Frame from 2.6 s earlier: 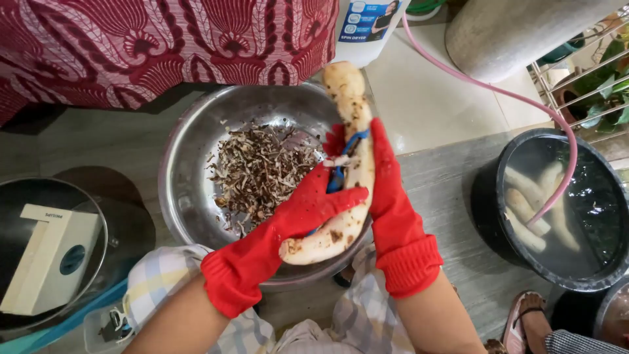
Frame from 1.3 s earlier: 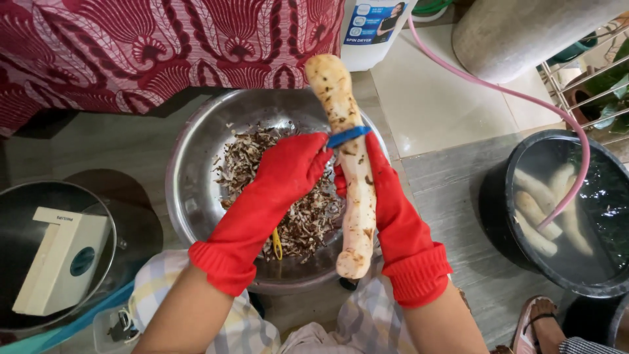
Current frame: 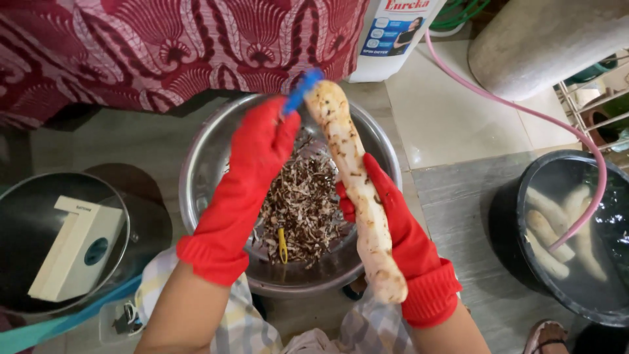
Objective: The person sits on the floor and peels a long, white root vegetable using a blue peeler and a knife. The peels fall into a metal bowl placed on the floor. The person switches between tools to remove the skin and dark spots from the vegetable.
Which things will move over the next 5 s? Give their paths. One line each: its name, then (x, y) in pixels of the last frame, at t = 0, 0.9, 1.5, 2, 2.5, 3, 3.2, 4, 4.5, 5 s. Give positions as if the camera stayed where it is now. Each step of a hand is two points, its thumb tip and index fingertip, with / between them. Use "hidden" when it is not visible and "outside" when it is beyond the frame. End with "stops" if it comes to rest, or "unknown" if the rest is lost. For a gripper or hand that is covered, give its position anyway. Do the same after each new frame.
long curved white root vegetable: (362, 192) (371, 181) (358, 192) (357, 175) (360, 177) (358, 175) (354, 174) (356, 175) (358, 171) (350, 176)
blue peeler: (295, 100) (323, 126) (330, 128) (344, 157) (296, 99) (303, 103) (299, 99) (330, 137) (347, 165) (312, 116)
left hand: (302, 118)/(298, 110) (314, 140)/(314, 128) (326, 146)/(318, 152) (341, 172)/(337, 162) (302, 122)/(294, 120) (311, 119)/(309, 115) (304, 116)/(299, 90) (326, 146)/(323, 138) (342, 178)/(337, 170) (319, 132)/(307, 133)
right hand: (372, 156)/(340, 180) (380, 151)/(352, 171) (341, 172)/(347, 134) (336, 176)/(362, 135) (338, 182)/(365, 130) (333, 191)/(363, 137) (328, 187)/(356, 135) (330, 186)/(343, 153) (336, 177)/(346, 152) (332, 189)/(353, 151)

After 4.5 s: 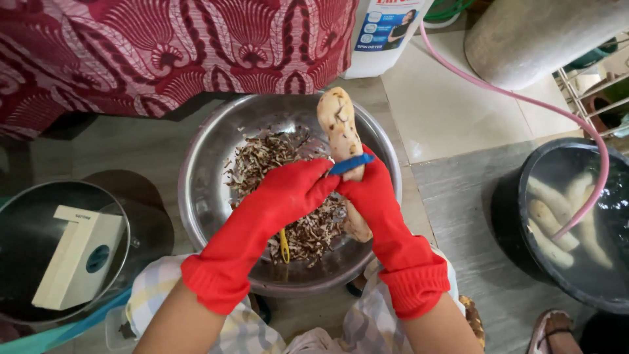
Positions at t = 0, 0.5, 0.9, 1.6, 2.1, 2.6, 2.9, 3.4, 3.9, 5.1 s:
long curved white root vegetable: (353, 172) (346, 177) (351, 177) (351, 175) (347, 179) (341, 184) (339, 188) (328, 187) (321, 190) (338, 190)
blue peeler: (341, 167) (305, 119) (321, 143) (330, 151) (336, 168) (324, 163) (287, 137) (274, 151) (277, 119) (330, 180)
left hand: (337, 180)/(332, 172) (312, 135)/(301, 136) (317, 155)/(310, 153) (325, 168)/(315, 169) (334, 181)/(321, 186) (320, 166)/(308, 176) (291, 152)/(279, 157) (303, 137)/(290, 138) (305, 130)/(291, 103) (325, 197)/(316, 196)
right hand: (331, 180)/(341, 153) (328, 191)/(348, 152) (331, 194)/(349, 152) (342, 179)/(352, 148) (336, 179)/(348, 168) (344, 190)/(339, 161) (346, 193)/(337, 164) (317, 187)/(339, 150) (305, 212)/(312, 188) (336, 206)/(341, 195)

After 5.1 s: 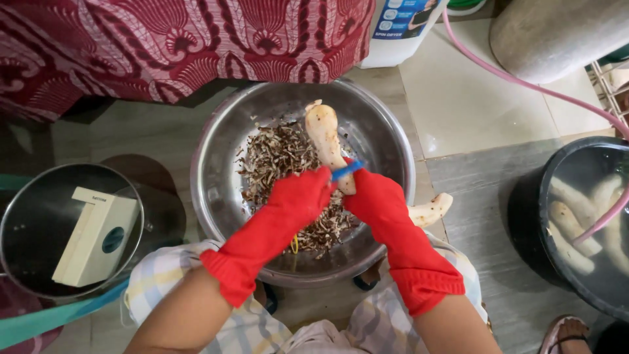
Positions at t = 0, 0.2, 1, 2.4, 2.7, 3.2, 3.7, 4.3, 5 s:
long curved white root vegetable: (348, 185) (349, 190) (346, 193) (351, 174) (358, 182) (364, 185) (368, 191) (411, 159) (402, 160)
blue peeler: (340, 174) (299, 125) (295, 132) (311, 140) (343, 182) (340, 170) (302, 119) (326, 201) (321, 205)
left hand: (334, 191)/(325, 190) (297, 139)/(290, 146) (297, 140)/(287, 143) (316, 155)/(308, 152) (345, 192)/(331, 189) (344, 186)/(339, 174) (308, 133)/(313, 139) (344, 202)/(362, 193) (344, 217)/(353, 201)
right hand: (345, 201)/(350, 189) (340, 202)/(351, 188) (340, 211)/(340, 168) (335, 165)/(345, 143) (376, 137)/(356, 174) (378, 139)/(348, 172) (382, 140)/(357, 174) (453, 123)/(410, 140) (421, 134)/(407, 108)

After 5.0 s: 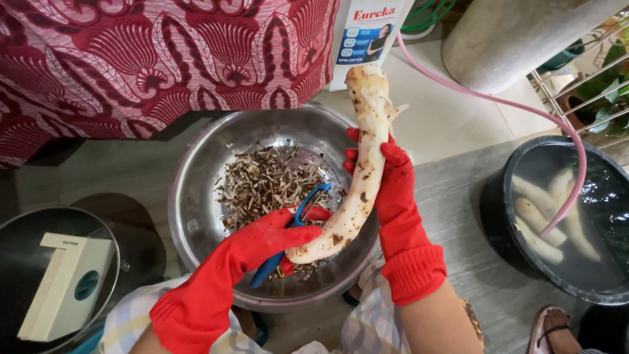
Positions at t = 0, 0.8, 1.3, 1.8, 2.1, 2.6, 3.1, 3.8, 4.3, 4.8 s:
long curved white root vegetable: (370, 173) (352, 224) (352, 232) (361, 234) (362, 228) (387, 203) (382, 209) (363, 212) (367, 226) (330, 221)
blue peeler: (294, 224) (261, 137) (255, 135) (265, 138) (277, 144) (280, 230) (307, 231) stops
yellow-handled metal peeler knife: (280, 270) (280, 270) (280, 270) (280, 270) (280, 270) (280, 270) (264, 242) (274, 255) (251, 222) (230, 154)
left hand: (320, 233)/(328, 216) (273, 150)/(266, 149) (272, 153)/(270, 157) (282, 153)/(278, 156) (293, 153)/(289, 159) (286, 239)/(281, 242) (273, 256)/(266, 256) (280, 253)/(282, 262) (288, 164)/(286, 174) (307, 137)/(292, 131)
right hand: (384, 147)/(369, 124) (354, 177)/(332, 185) (350, 183)/(323, 193) (357, 181)/(329, 191) (357, 180)/(333, 186) (392, 158)/(357, 166) (379, 164)/(354, 172) (364, 162)/(344, 175) (362, 175)/(341, 187) (333, 173)/(333, 156)

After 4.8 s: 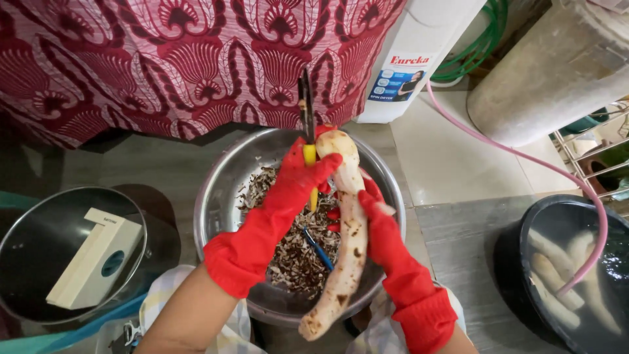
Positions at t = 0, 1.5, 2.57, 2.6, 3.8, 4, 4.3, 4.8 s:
long curved white root vegetable: (353, 234) (368, 238) (371, 235) (371, 235) (388, 228) (387, 225) (386, 224) (388, 219)
yellow-handled metal peeler knife: (309, 146) (338, 144) (345, 161) (345, 161) (367, 154) (363, 155) (367, 155) (368, 159)
left hand: (347, 152)/(332, 146) (334, 168)/(325, 161) (323, 187)/(329, 181) (323, 186)/(329, 179) (353, 205)/(362, 184) (356, 202)/(365, 178) (359, 200)/(367, 175) (363, 198)/(369, 175)
right hand: (361, 191)/(361, 176) (354, 185)/(338, 198) (365, 173)/(347, 197) (365, 174)/(348, 197) (399, 167)/(364, 195) (401, 168)/(364, 193) (399, 167)/(363, 194) (401, 169)/(367, 183)

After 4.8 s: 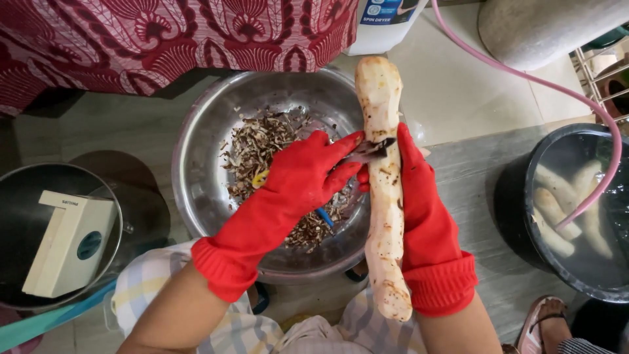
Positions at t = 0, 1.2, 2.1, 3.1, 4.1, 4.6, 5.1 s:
long curved white root vegetable: (386, 189) (380, 185) (395, 175) (390, 188) (398, 173) (399, 177) (404, 171)
yellow-handled metal peeler knife: (352, 155) (344, 126) (358, 190) (360, 186) (357, 198) (356, 195) (369, 189)
left hand: (355, 168)/(362, 137) (352, 149)/(363, 111) (365, 202)/(381, 177) (372, 199)/(392, 158) (364, 212)/(381, 173) (364, 210)/(380, 180) (378, 203)/(389, 169)
right hand: (401, 126)/(359, 145) (407, 120)/(353, 142) (429, 116)/(374, 141) (409, 131)/(366, 143) (436, 116)/(385, 133) (422, 117)/(378, 141) (432, 119)/(392, 138)

